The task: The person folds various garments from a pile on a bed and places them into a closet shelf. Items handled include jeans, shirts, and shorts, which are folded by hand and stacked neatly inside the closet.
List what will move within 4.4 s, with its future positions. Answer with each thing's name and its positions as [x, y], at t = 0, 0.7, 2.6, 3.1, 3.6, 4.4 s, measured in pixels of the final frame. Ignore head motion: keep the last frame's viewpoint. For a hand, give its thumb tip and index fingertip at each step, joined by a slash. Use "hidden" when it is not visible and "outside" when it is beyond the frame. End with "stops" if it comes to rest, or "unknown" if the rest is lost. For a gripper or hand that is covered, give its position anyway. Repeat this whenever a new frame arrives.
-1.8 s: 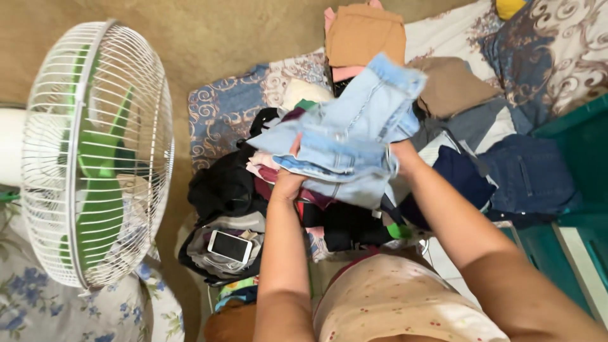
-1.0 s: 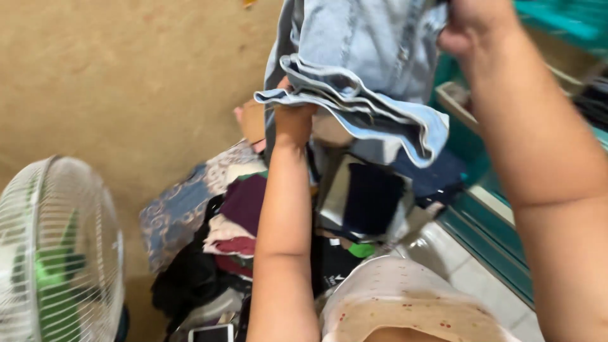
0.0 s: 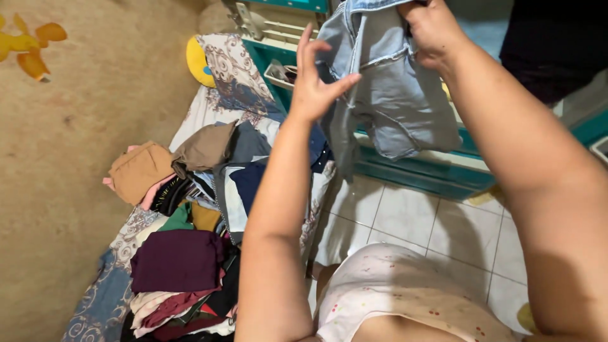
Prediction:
light blue jeans: [388, 81] [393, 111] [241, 123] [180, 139] [160, 140] [194, 196]
left hand: [358, 79]/[332, 51] [365, 95]/[362, 105] unknown
right hand: [390, 5]/[395, 3] [384, 32]/[385, 25] [311, 194]/[307, 176] [319, 91]/[326, 81] [303, 64]/[294, 59] [185, 127]/[183, 119]

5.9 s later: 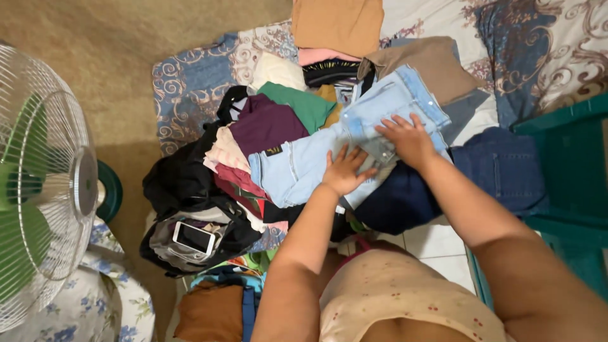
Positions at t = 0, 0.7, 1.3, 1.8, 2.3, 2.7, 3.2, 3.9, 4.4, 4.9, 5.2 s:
light blue jeans: [347, 144] [348, 153] [343, 158] [361, 151] [406, 129] [413, 125] [413, 115] [502, 164] [549, 325] outside outside
left hand: [376, 170]/[370, 150] [284, 178]/[257, 168] [281, 190]/[278, 195] [315, 166]/[297, 157] [356, 134]/[344, 128] [375, 118]/[361, 117] [374, 117]/[351, 120] [424, 148]/[425, 135] [503, 240]/[502, 220] outside outside
right hand: [405, 132]/[384, 119] [358, 185]/[353, 145] [344, 204]/[337, 165] [323, 183]/[343, 169] [408, 135]/[404, 143] [407, 135]/[414, 146] [394, 136]/[398, 123] [489, 194]/[476, 184] [542, 338]/[568, 310] outside outside

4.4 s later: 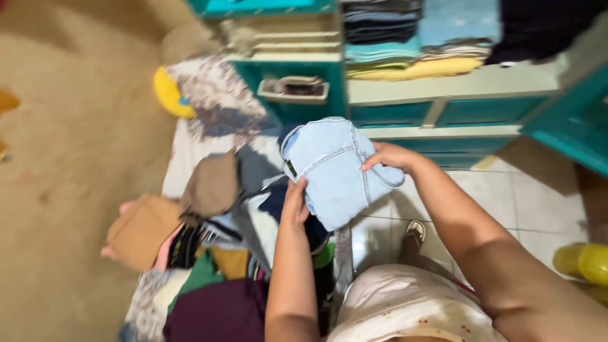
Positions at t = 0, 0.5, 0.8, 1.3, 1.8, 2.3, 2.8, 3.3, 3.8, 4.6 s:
light blue jeans: [337, 169] [471, 72] [540, 26] outside outside outside outside outside outside outside
left hand: [307, 172]/[302, 167] [425, 84]/[403, 83] [488, 36]/[469, 25] outside outside outside outside outside [522, 6]/outside [509, 48]/[500, 26]
right hand: [354, 172]/[349, 149] [542, 105]/[543, 57] [561, 83]/outside outside outside outside outside outside outside [507, 9]/outside

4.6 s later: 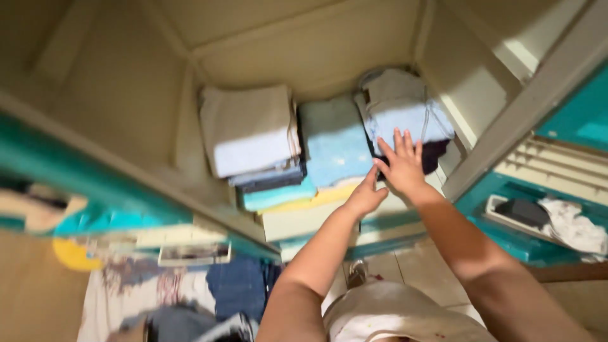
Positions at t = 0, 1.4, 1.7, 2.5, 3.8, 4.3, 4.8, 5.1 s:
khaki brown shorts: [131, 332] [131, 332] [131, 332] outside outside outside outside outside
left hand: [389, 188]/[377, 164] outside outside outside outside outside outside outside
right hand: [373, 160]/[378, 138] outside outside outside/[159, 338] outside outside outside outside

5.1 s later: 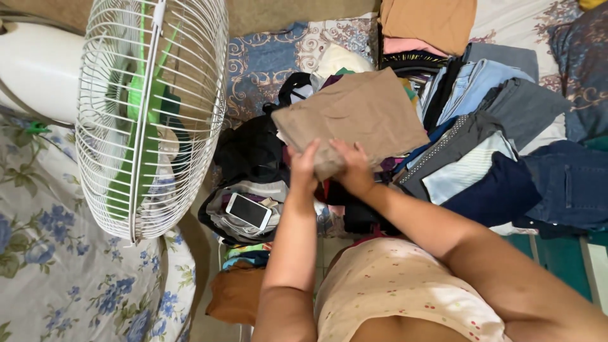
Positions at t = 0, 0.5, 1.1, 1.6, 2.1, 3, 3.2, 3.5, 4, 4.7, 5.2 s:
khaki brown shorts: [350, 119] [400, 76] [373, 139] [363, 144] [358, 147] [438, 143] [497, 153] [491, 160] [490, 160] [481, 170] [481, 170]
orange-tan drawstring shorts: [427, 23] [427, 23] [427, 23] [427, 23] [427, 23] [427, 23] [427, 23] [427, 23] [427, 23] outside [458, 14]
left hand: [325, 133]/[298, 133] [357, 105]/[338, 71] [346, 185]/[343, 171] [345, 167]/[335, 166] [341, 159]/[326, 157] [381, 172]/[386, 146] [439, 176]/[427, 161] [438, 160]/[429, 158] [456, 161]/[442, 143] [384, 134]/[379, 125] [385, 81]/[393, 73]
right hand: [336, 163]/[335, 141] [438, 85]/[446, 69] [428, 162]/[429, 160] [385, 132]/[390, 135] [382, 155]/[398, 141] [462, 131]/[468, 111] [522, 119]/[527, 97] [463, 152]/[466, 134] [476, 105]/[472, 99] [456, 23]/[459, 30] [451, 70]/[448, 35]

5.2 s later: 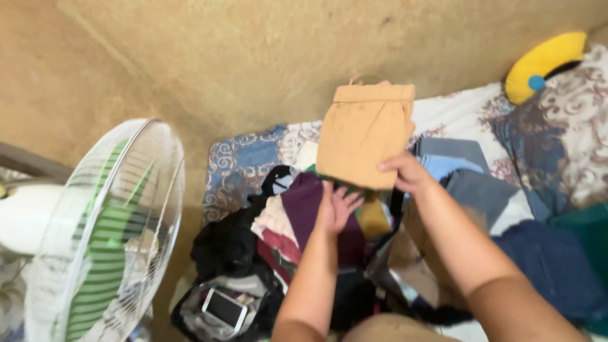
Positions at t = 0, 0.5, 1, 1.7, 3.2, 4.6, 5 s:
orange-tan drawstring shorts: [366, 135] [315, 225] [292, 232] [297, 240] [301, 241] [296, 224] [294, 231]
left hand: [325, 182]/[336, 172] [287, 232]/[271, 218] [313, 243]/[305, 232] [294, 250]/[294, 240] [257, 254]/[248, 239] [253, 264]/[238, 256] [251, 278]/[234, 264]
right hand: [375, 171]/[372, 144] [347, 254]/[359, 243] [308, 269]/[315, 255] [306, 245]/[308, 243] [287, 247]/[293, 234] [344, 244]/[341, 223] [326, 271]/[315, 269]

